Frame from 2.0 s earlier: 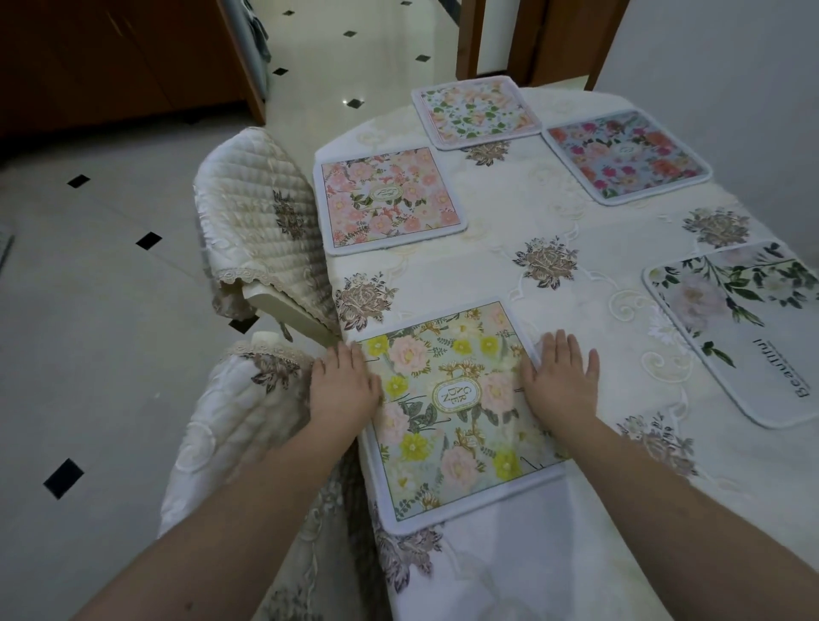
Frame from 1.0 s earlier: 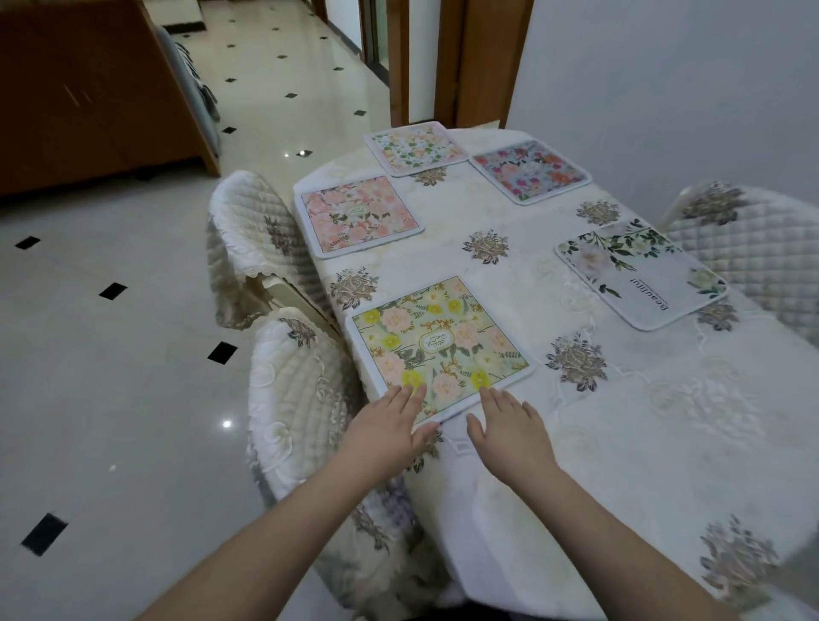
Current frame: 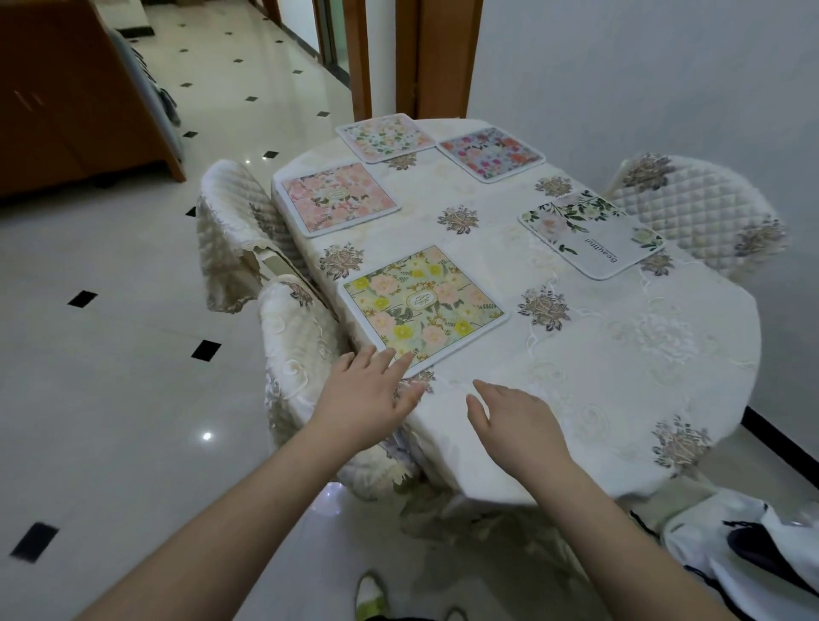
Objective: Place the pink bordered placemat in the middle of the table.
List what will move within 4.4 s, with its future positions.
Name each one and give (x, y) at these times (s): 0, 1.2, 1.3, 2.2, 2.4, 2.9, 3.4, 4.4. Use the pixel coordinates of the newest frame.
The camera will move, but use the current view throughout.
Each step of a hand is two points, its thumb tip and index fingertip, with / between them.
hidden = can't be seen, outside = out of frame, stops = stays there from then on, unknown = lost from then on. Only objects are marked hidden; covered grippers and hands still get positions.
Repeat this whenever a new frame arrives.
left hand: (419, 382)/(409, 346) (154, 524)/(136, 466) (62, 564)/(41, 498) outside outside outside outside outside
right hand: (472, 394)/(475, 375) (219, 496)/(238, 467) (145, 533)/(165, 480) outside outside/(45, 428) outside outside (9, 198)/(36, 190)

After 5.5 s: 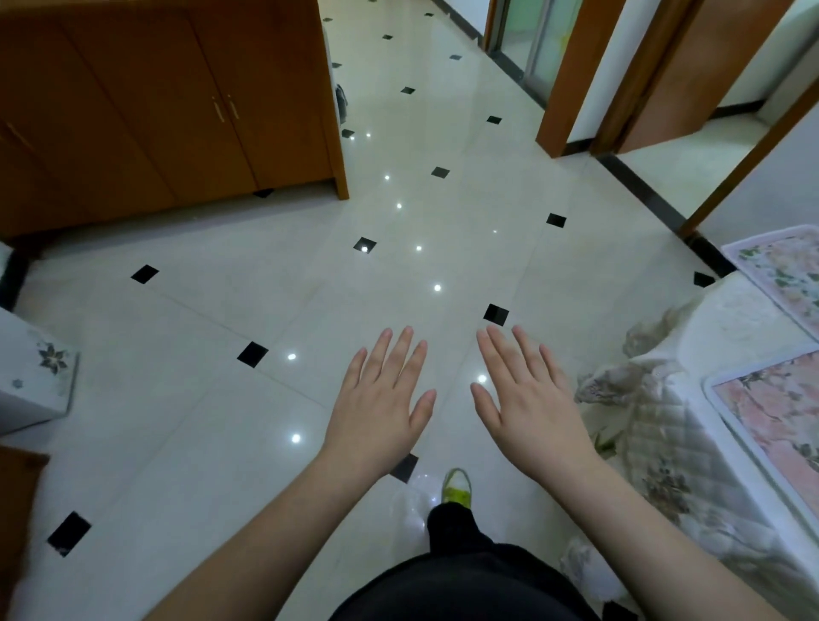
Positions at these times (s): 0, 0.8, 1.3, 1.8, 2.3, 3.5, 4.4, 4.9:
left hand: (431, 387)/(422, 334) (542, 216)/(535, 194) (551, 155)/(556, 131) (584, 130)/(590, 117) (676, 115)/(681, 107) (763, 86)/(785, 81) outside outside
right hand: (476, 380)/(487, 327) (560, 233)/(566, 213) (563, 170)/(571, 167) (602, 141)/(614, 139) (676, 134)/(688, 130) (768, 104)/(788, 113) outside outside

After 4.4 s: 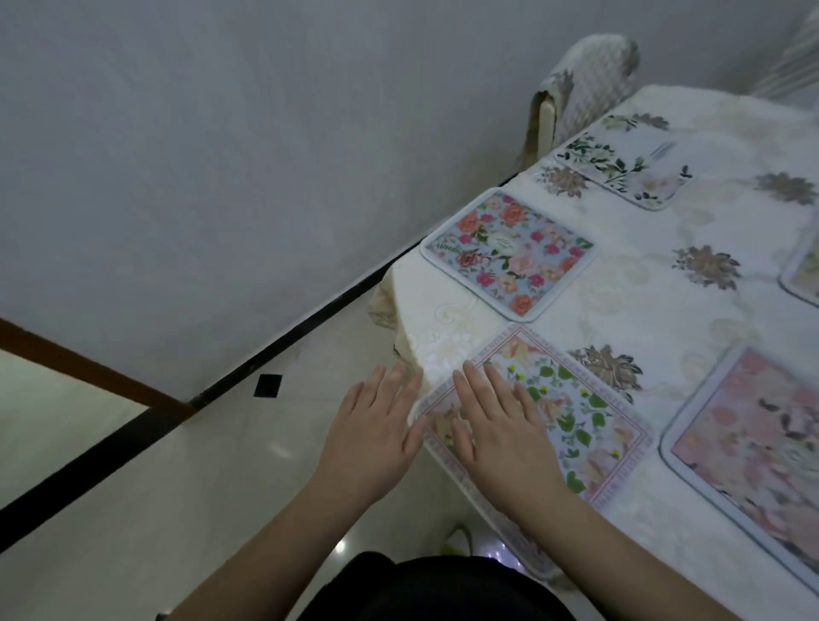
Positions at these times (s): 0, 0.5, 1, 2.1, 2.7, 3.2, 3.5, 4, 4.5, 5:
pink bordered floral placemat: (537, 435) (537, 435) (537, 435) (537, 435) (528, 432) (531, 430) (527, 436) (527, 431) (559, 457) outside
left hand: (422, 418)/(414, 380) (475, 383)/(481, 360) (480, 389)/(493, 377) (505, 412)/(525, 391) (484, 378)/(492, 351) (486, 373)/(495, 340) (475, 374)/(485, 336) (469, 365)/(494, 331) (514, 366)/(552, 328) (612, 516)/(673, 479)
right hand: (458, 417)/(462, 378) (498, 393)/(518, 360) (512, 402)/(548, 380) (539, 439)/(564, 420) (578, 478)/(615, 466) (611, 478)/(644, 471) (601, 481)/(657, 487) (595, 482)/(652, 481) (632, 558)/(715, 584) outside

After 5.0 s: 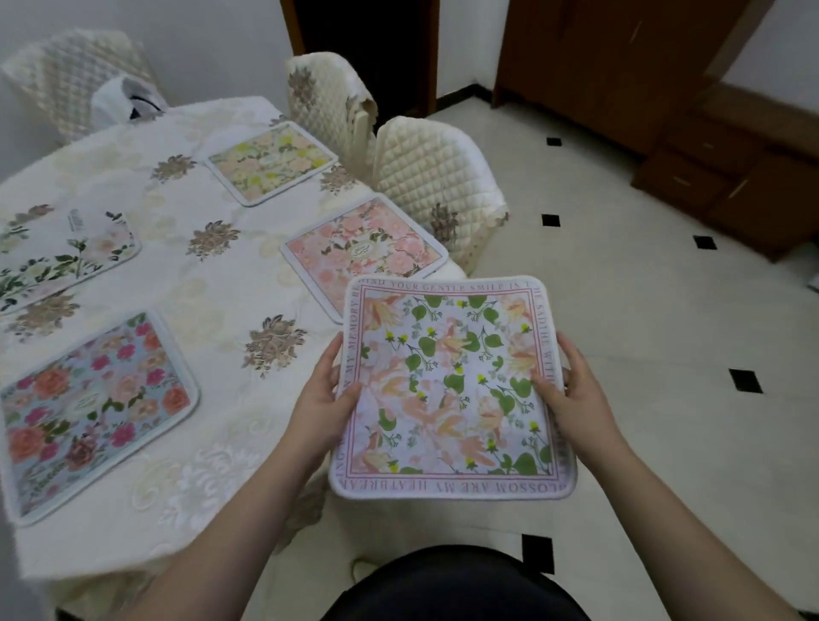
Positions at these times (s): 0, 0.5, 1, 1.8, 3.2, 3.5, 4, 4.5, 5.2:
pink bordered floral placemat: (450, 383) (605, 396) (627, 353) (645, 268) (625, 141) (592, 121) (581, 94) (560, 76) (482, 54)
left hand: (361, 377)/(339, 328) (507, 374)/(498, 322) (539, 320)/(535, 281) (568, 240)/(569, 204) (569, 129)/(556, 110) (530, 121)/(527, 92) (525, 98)/(518, 75) (514, 81)/(503, 59) (439, 67)/(424, 51)
right hand: (530, 370)/(548, 329) (697, 392)/(730, 351) (725, 360)/(755, 329) (727, 281)/(775, 249) (684, 135)/(704, 111) (648, 110)/(666, 84) (625, 83)/(634, 59) (596, 67)/(599, 49) (512, 38)/(511, 19)

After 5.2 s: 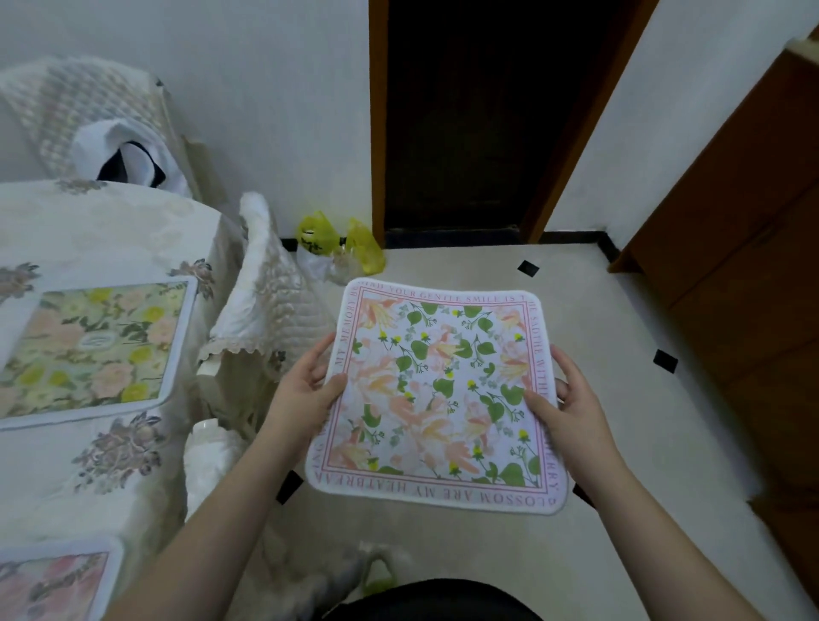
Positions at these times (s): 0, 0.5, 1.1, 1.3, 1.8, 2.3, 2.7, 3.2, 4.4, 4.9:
pink bordered floral placemat: (440, 392) (442, 319) (453, 242) (437, 227) (368, 174) (354, 157) (360, 126) (331, 115) (217, 95) (187, 97)
left hand: (345, 375)/(337, 333) (362, 310)/(353, 273) (383, 241)/(372, 210) (369, 230)/(357, 200) (307, 182)/(293, 158) (297, 159)/(283, 139) (307, 130)/(295, 107) (282, 121)/(266, 99) (178, 112)/(153, 97) (155, 113)/(126, 108)
right hand: (521, 390)/(545, 346) (508, 314)/(525, 278) (507, 230)/(516, 201) (488, 213)/(496, 187) (415, 159)/(420, 128) (396, 143)/(402, 124) (395, 115)/(399, 97) (363, 103)/(362, 87) (239, 82)/(225, 59) (199, 79)/(181, 64)

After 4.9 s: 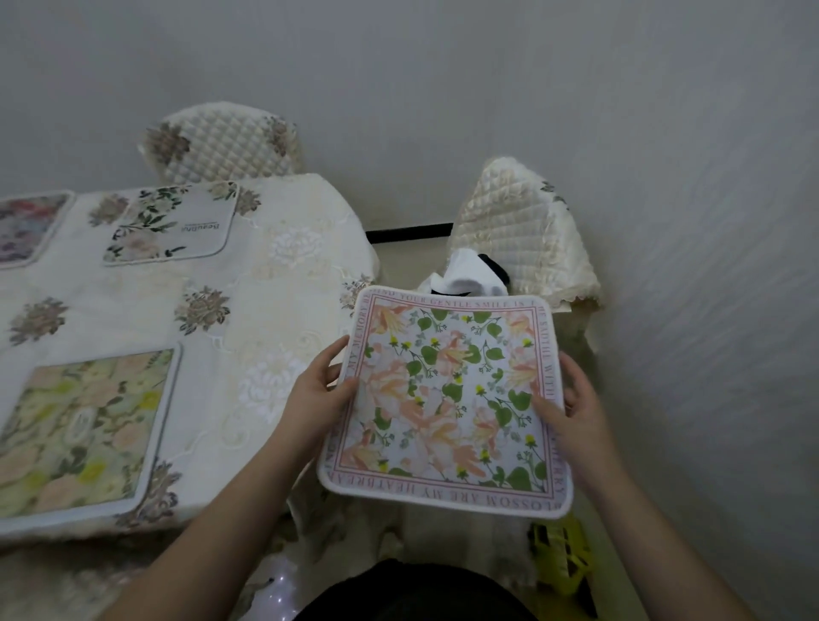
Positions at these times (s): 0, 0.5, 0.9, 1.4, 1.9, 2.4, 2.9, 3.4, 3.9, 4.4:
pink bordered floral placemat: (448, 396) (378, 342) (320, 320) (289, 297) (279, 291) (283, 295) (280, 300) (278, 304) (278, 303) (271, 303)
left hand: (360, 374)/(351, 334) (301, 335)/(288, 301) (245, 319)/(233, 290) (215, 308)/(202, 283) (208, 295)/(201, 285) (211, 300)/(208, 293) (205, 307)/(203, 300) (201, 312)/(200, 303) (208, 316)/(201, 304) (258, 323)/(233, 314)
right hand: (527, 393)/(549, 350) (446, 331)/(466, 293) (382, 302)/(397, 269) (343, 275)/(354, 248) (325, 276)/(335, 255) (332, 278)/(334, 269) (328, 285)/(333, 281) (332, 293)/(341, 295) (331, 292)/(344, 293) (331, 318)/(335, 314)

